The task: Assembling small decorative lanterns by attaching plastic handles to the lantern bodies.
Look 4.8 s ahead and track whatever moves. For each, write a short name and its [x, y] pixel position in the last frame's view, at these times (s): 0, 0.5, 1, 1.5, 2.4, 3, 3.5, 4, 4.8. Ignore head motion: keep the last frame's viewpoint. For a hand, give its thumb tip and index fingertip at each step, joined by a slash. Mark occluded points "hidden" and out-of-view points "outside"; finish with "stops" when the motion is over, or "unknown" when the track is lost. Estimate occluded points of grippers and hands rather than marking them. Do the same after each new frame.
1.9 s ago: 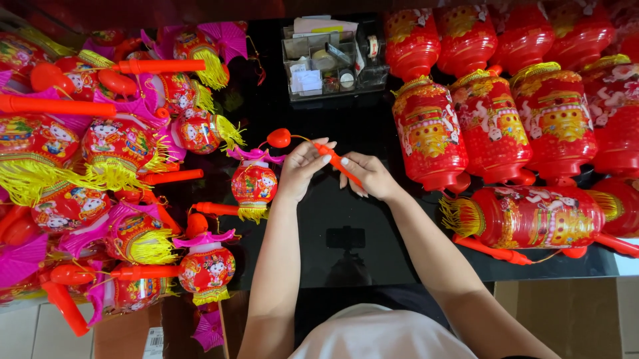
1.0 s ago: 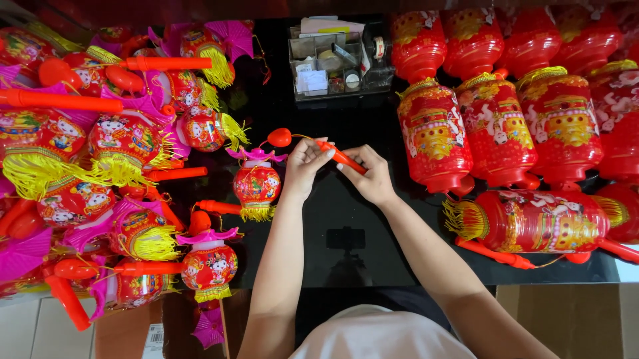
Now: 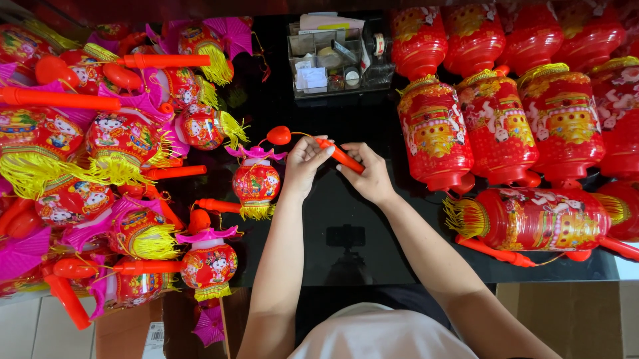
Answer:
red plastic handle tube: [343, 158] [344, 158] [344, 157] [339, 155] [346, 167] [346, 167] [347, 168] [347, 168] [361, 166]
left hand: [334, 148]/[327, 139] [334, 148]/[327, 138] [336, 151]/[328, 138] [336, 149]/[330, 135] [336, 150]/[332, 135] [339, 152]/[334, 139] [340, 154]/[335, 140] [338, 153]/[334, 140] [350, 189]/[339, 159]
right hand: [341, 166]/[343, 148] [340, 165]/[341, 150] [339, 163]/[340, 149] [345, 159]/[339, 153] [345, 159]/[333, 162] [343, 158]/[336, 169] [344, 161]/[337, 168] [343, 160]/[336, 167] [356, 156]/[347, 156]

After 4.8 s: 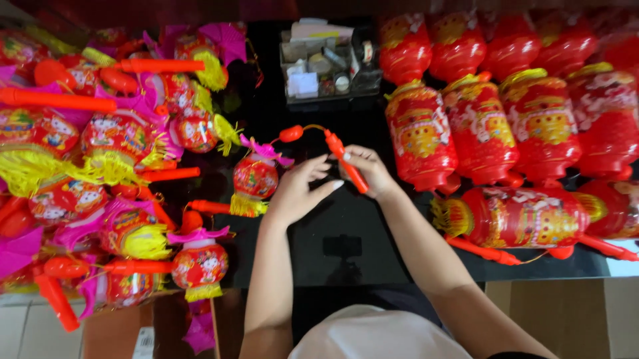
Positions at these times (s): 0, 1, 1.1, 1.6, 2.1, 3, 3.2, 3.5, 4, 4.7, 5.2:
small round red lantern with pink top and yellow tassel: [256, 177] [321, 174] [320, 177] [317, 181] [311, 163] [315, 165] [306, 168] [304, 180] [292, 178] [242, 129] [242, 129]
left hand: [337, 186]/[327, 157] [305, 170]/[319, 153] [310, 177]/[324, 155] [304, 176]/[315, 158] [326, 191]/[318, 148] [324, 198]/[309, 165] [325, 207]/[304, 154] [315, 183]/[307, 173] [289, 165]/[251, 153] [332, 142]/[339, 133] [331, 152]/[338, 143]
right hand: [343, 156]/[336, 156] [356, 162]/[345, 158] [354, 166]/[343, 162] [350, 166]/[341, 162] [338, 161]/[344, 154] [340, 190]/[355, 173] [354, 176]/[357, 155] [348, 159]/[342, 161] [354, 141]/[337, 158] [342, 153]/[335, 166] [339, 161]/[327, 163]

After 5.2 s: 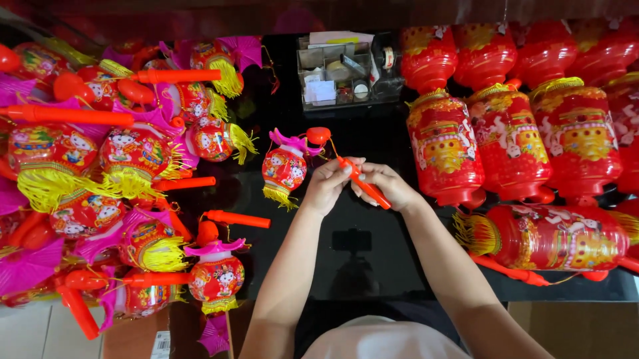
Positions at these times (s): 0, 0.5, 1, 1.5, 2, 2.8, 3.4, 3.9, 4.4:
red plastic handle tube: [366, 186] [359, 180] [345, 167] [349, 164] [349, 161] [359, 156] [354, 167] [355, 168] [347, 168]
left hand: [351, 167]/[358, 156] [341, 165]/[344, 154] [327, 158]/[329, 149] [318, 153]/[321, 144] [318, 150]/[321, 143] [334, 155]/[334, 140] [326, 150]/[330, 151] [328, 151]/[324, 157] [319, 148]/[316, 155]
right hand: [359, 176]/[346, 177] [359, 175]/[346, 184] [360, 169]/[351, 167] [356, 171]/[359, 167] [361, 167]/[363, 169] [382, 151]/[376, 160] [364, 170]/[368, 160] [355, 172]/[361, 163] [353, 175]/[358, 166]

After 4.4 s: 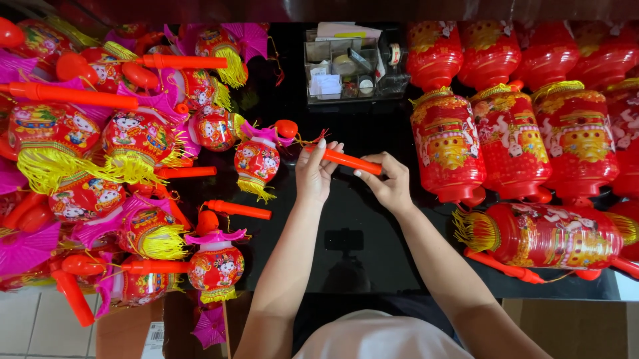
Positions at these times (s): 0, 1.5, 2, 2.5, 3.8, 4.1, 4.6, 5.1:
red plastic handle tube: [351, 162] [354, 166] [343, 187] [367, 167] [355, 190] [358, 192] [366, 185] [359, 162]
small blue and white battery: hidden hidden [316, 163] [335, 181] [343, 170] [347, 166] [353, 161] [345, 140]
small blue and white battery: hidden hidden hidden [337, 192] hidden hidden [358, 158] [356, 146]
left hand: [324, 140]/[321, 147] [324, 139]/[330, 138] [308, 138]/[318, 137] [353, 155]/[363, 162] [336, 147]/[350, 149] [343, 151]/[354, 152] [298, 139]/[312, 138] [312, 141]/[327, 138]
right hand: [357, 168]/[363, 159] [354, 171]/[360, 165] [341, 194]/[344, 184] [378, 149]/[369, 149] [342, 179]/[350, 162] [347, 175]/[352, 164] [354, 169]/[361, 159] [348, 147]/[355, 135]

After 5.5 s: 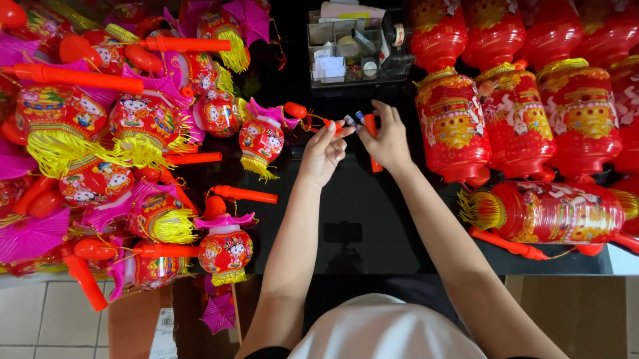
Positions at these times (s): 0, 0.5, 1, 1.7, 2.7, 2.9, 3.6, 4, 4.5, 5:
red plastic handle tube: [372, 143] [368, 147] [359, 142] [355, 148] stops
left hand: [334, 124]/[343, 121] [338, 127]/[341, 123] [329, 124]/[334, 120] [331, 125]/[333, 116] [332, 128]/[334, 117] [333, 128]/[335, 117] [333, 128]/[334, 116] stops
right hand: [361, 128]/[374, 101] [360, 148]/[367, 137] [359, 148]/[369, 143] [354, 152]/[362, 148] [359, 148]/[365, 148] [353, 152]/[364, 145] [352, 149]/[361, 140] [353, 146]/[362, 141] [350, 148]/[363, 145] [349, 149]/[361, 141]

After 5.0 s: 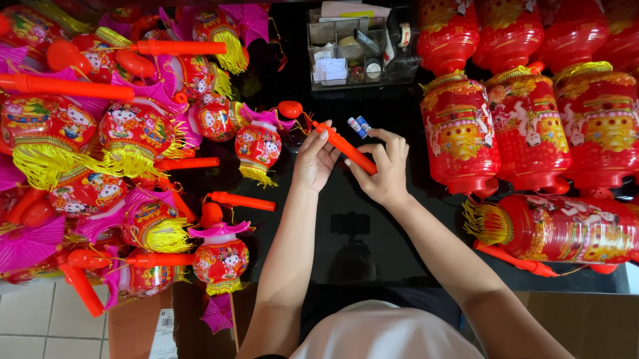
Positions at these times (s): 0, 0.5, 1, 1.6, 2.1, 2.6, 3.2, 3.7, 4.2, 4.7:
right hand: [347, 159]/[360, 151] [345, 161]/[360, 152] [350, 157]/[364, 155] [348, 159]/[362, 156] [348, 159]/[359, 162] [348, 158]/[362, 157] [347, 159]/[360, 158] [349, 159]/[360, 159] [349, 160]/[361, 159] [358, 170]/[366, 157]

